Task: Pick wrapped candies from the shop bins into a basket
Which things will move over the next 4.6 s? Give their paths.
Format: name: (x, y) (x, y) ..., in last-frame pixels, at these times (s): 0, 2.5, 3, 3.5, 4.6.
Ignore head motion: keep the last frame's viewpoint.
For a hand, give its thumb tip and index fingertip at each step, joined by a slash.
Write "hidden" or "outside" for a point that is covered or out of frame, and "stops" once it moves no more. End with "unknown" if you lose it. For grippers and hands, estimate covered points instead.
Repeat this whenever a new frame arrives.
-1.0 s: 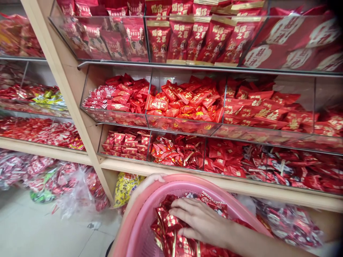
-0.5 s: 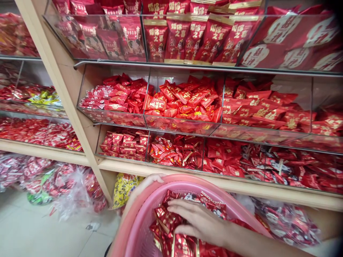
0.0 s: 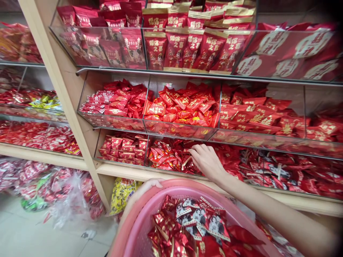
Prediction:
pink plastic basket: (196, 230) hidden hidden hidden (195, 238)
red candy with gold edges: hidden hidden hidden (175, 157) (167, 183)
right hand: (193, 156)/(189, 153) (172, 202)/(174, 206) (166, 148)/(167, 141) (173, 160)/(172, 148) (176, 179)/(179, 187)

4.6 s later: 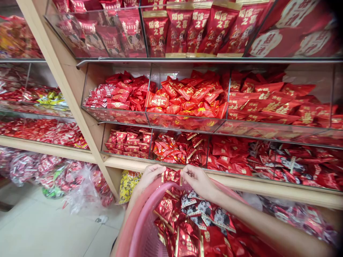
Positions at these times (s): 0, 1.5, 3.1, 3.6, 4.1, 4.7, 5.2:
pink plastic basket: (199, 228) (198, 230) (199, 234) (206, 239) (206, 238) (203, 235) (200, 231)
right hand: (181, 172)/(183, 180) (165, 251)/(166, 251) outside unknown

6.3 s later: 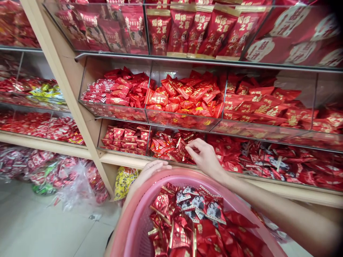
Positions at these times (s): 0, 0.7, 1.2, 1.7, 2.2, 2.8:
pink plastic basket: (195, 223) (195, 225) (194, 225) (196, 231) (193, 227) (196, 226)
red candy with gold edges: (182, 147) (168, 170) (169, 169) (165, 205) hidden hidden
left hand: (163, 164)/(167, 163) (164, 167)/(161, 169) (163, 166)/(160, 170) (159, 160)/(167, 163) stops
right hand: (187, 147)/(186, 151) (171, 161)/(172, 165) (174, 160)/(172, 166) (165, 193)/(165, 203) (147, 230)/(149, 232) (179, 145)/(173, 142)

